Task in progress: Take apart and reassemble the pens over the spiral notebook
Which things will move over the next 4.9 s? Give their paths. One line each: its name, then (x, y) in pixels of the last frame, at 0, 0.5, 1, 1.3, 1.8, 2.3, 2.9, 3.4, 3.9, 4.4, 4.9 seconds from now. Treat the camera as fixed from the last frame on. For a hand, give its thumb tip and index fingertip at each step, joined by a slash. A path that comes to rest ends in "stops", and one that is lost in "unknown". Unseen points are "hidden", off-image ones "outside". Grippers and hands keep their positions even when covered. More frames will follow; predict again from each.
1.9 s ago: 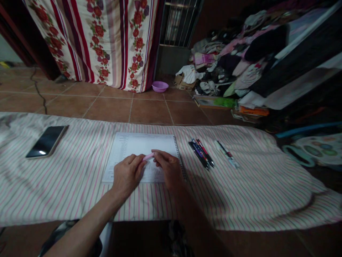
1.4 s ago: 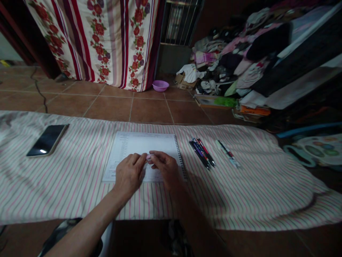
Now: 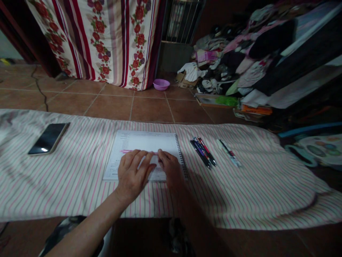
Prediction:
pink pen: (139, 152) (138, 152) (143, 151) (146, 160) (148, 166) (148, 171) (148, 165) (152, 165) (152, 167) (148, 172) (146, 164)
left hand: (152, 165)/(153, 155) (151, 154)/(151, 151) (154, 169)/(156, 168) (149, 167)/(150, 155) (153, 169)/(153, 162) (151, 170)/(151, 174) (148, 169)/(150, 163) (152, 169)/(156, 162) (152, 169)/(155, 164) (153, 171)/(154, 179) (148, 168)/(149, 162)
right hand: (158, 149)/(160, 161) (156, 151)/(157, 163) (160, 150)/(161, 162) (161, 155)/(163, 169) (159, 158)/(161, 172) (159, 163)/(163, 175) (158, 156)/(162, 173) (161, 156)/(166, 172) (163, 157)/(166, 173) (160, 161)/(164, 178) (160, 154)/(158, 160)

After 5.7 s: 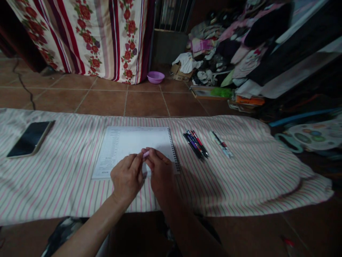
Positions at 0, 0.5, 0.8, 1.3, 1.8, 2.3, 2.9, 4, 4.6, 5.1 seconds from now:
pink pen: (141, 158) (138, 158) (130, 155) (123, 155) (129, 154) (130, 156) (129, 156) (138, 159) (136, 157) (134, 160)
left hand: (142, 161)/(144, 154) (141, 159)/(142, 156) (132, 147)/(136, 147) (120, 146)/(124, 143) (123, 147)/(127, 142) (125, 145)/(128, 141) (132, 148)/(132, 146) (145, 159)/(145, 156) (142, 156)/(141, 156) (139, 159)/(140, 157)
right hand: (150, 148)/(148, 150) (146, 147)/(140, 148) (142, 148)/(138, 146) (130, 164)/(129, 161) (135, 165)/(134, 162) (136, 163)/(136, 163) (139, 155)/(138, 159) (146, 148)/(143, 149) (143, 152)/(140, 151) (141, 152)/(145, 162)

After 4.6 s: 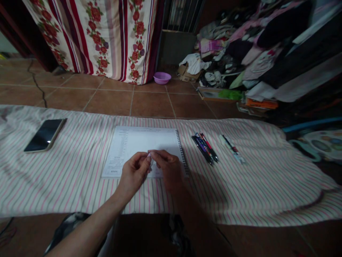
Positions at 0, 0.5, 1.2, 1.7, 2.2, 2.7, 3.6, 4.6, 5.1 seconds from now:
pink pen: (146, 158) (144, 161) (141, 164) (142, 166) (139, 173) (147, 162) (144, 161) (146, 159) (147, 162)
left hand: (152, 158)/(150, 158) (148, 160)/(149, 158) (150, 165)/(151, 157) (148, 166)/(149, 166) (146, 165)/(140, 184) (145, 168)/(147, 159) (144, 165)/(147, 163) (144, 167)/(147, 156) (145, 168)/(151, 159)
right hand: (152, 153)/(149, 153) (151, 153)/(154, 163) (153, 153)/(158, 168) (151, 157)/(157, 172) (148, 162)/(151, 179) (161, 151)/(163, 170) (155, 156)/(152, 154) (155, 152)/(158, 165) (156, 153)/(162, 168)

